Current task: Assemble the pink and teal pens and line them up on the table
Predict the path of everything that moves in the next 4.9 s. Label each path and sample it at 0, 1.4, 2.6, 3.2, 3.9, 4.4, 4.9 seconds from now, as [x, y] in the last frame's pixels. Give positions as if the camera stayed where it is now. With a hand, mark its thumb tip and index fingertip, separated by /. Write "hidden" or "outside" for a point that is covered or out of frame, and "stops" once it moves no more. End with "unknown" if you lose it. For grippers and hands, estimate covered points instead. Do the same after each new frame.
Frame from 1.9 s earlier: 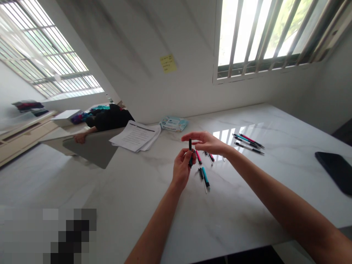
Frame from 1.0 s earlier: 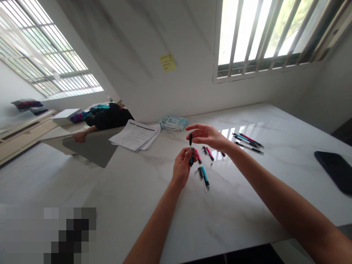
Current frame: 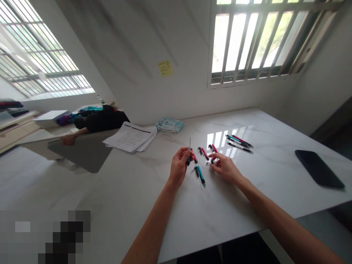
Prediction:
teal pen barrel: [189, 159] [197, 162] [192, 159] [194, 160] [196, 163] [188, 153] [190, 154]
thin white ink refill: [190, 144] [212, 152] [219, 172] [216, 177] stops
left hand: [191, 150]/[192, 150] [206, 160]/[206, 163] [204, 160]/[203, 161] [205, 160]/[205, 164] [208, 162]/[207, 167] [194, 154]/[196, 149] [195, 154]/[196, 148]
right hand: [212, 165]/[208, 159] [221, 149]/[219, 150] [216, 167]/[213, 161] [217, 167]/[212, 164] [208, 169]/[204, 160] [208, 169]/[203, 163] [210, 168]/[206, 164]

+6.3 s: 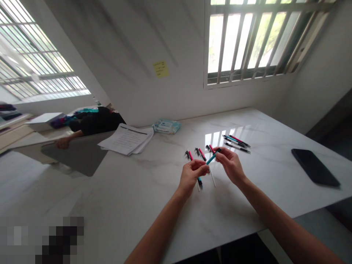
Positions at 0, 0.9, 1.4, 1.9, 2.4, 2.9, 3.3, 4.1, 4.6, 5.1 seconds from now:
teal pen barrel: [213, 157] [216, 170] [213, 171] stops
left hand: [210, 166]/[207, 165] [199, 160]/[195, 161] [201, 161]/[200, 160] [202, 161]/[201, 158] [204, 161]/[203, 156] [191, 156]/[190, 151] [190, 156]/[189, 150] [189, 156]/[189, 151] [187, 154]/[186, 150] [188, 153]/[187, 150]
right hand: [217, 153]/[214, 150] [221, 180]/[213, 174] [219, 179]/[212, 176] [218, 174]/[212, 170] [202, 163]/[202, 162] [209, 155]/[208, 155] [206, 163]/[203, 164] [210, 157]/[208, 157] [238, 137]/[237, 138] [239, 139]/[238, 140]

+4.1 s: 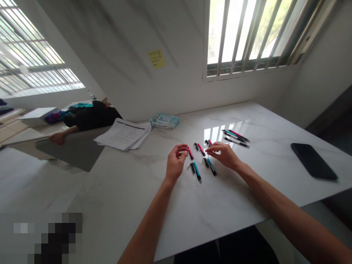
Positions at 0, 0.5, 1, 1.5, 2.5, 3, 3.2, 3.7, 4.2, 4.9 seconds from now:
teal pen barrel: [230, 133] [230, 133] [231, 131] [192, 151] [190, 153] [191, 153] [191, 154] [189, 152] [189, 154] [193, 155]
left hand: [188, 152]/[187, 147] [185, 149]/[184, 145] [186, 149]/[185, 145] [194, 155]/[195, 148] [194, 154]/[195, 152] [195, 154]/[195, 152] [195, 154]/[195, 152] [193, 152]/[191, 150] [194, 153]/[191, 152] [198, 155]/[197, 155]
right hand: [208, 152]/[206, 152] [237, 132]/[236, 133] [238, 134]/[236, 135] [200, 147]/[198, 146] [202, 145]/[201, 146] [203, 147]/[201, 147] [204, 148]/[203, 146] [216, 144]/[213, 142] [214, 152]/[213, 150] [203, 151]/[205, 150]

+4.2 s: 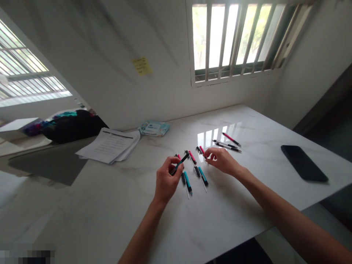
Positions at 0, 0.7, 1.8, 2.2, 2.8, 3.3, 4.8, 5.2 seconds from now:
teal pen barrel: [175, 168] [179, 169] [188, 171] [189, 171] [193, 170] [192, 177] hidden [196, 176]
black pen grip: [184, 158] [190, 161] [194, 163] [196, 162] [200, 150] [207, 138] [211, 164] [211, 164]
thin white ink refill: hidden hidden hidden hidden [194, 161] [195, 162] [218, 176] [218, 178]
left hand: [183, 164]/[180, 163] [188, 167]/[187, 165] [193, 169]/[193, 166] [194, 169]/[194, 166] [195, 170]/[194, 168] [196, 171]/[194, 168] [195, 181]/[199, 182] [197, 180]/[198, 182]
right hand: [205, 160]/[204, 159] [193, 162]/[194, 160] [197, 162]/[192, 149] [198, 162]/[192, 148] [201, 153]/[197, 136] [210, 140]/[208, 129] [222, 171]/[218, 172] [227, 172]/[227, 176]

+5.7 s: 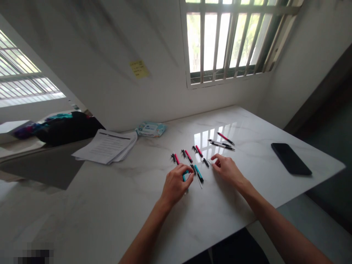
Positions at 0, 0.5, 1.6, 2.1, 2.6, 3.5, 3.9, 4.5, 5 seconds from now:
teal pen barrel: [185, 177] [178, 171] [180, 176] [186, 173] [195, 167] [221, 162] [217, 165] [212, 167] [211, 169]
left hand: [193, 173]/[194, 175] [193, 170]/[191, 170] [183, 165]/[189, 160] [190, 167]/[184, 164] [188, 166]/[186, 166] [192, 169]/[188, 167] [193, 170]/[189, 168] [195, 171]/[191, 170] [198, 174]/[196, 172]
right hand: [214, 164]/[211, 161] [209, 170]/[205, 165] [206, 166]/[198, 162] [193, 185]/[195, 183] [200, 170]/[201, 167] [224, 168]/[217, 164] [221, 171]/[215, 169] [217, 173]/[212, 170] [216, 175]/[210, 170]

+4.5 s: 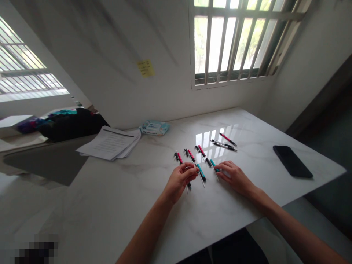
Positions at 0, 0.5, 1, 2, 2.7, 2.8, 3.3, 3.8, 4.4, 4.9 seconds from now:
left hand: [199, 169]/[195, 168] [202, 171]/[199, 171] [208, 179]/[206, 176] [189, 164]/[189, 162] stops
right hand: [219, 172]/[214, 170] [219, 174]/[213, 169] [207, 178]/[206, 174] [213, 166]/[209, 166] [213, 169]/[210, 169] [211, 169]/[209, 169] [214, 164]/[208, 162] [213, 161]/[212, 160] [210, 167]/[208, 166] [211, 159]/[207, 154]

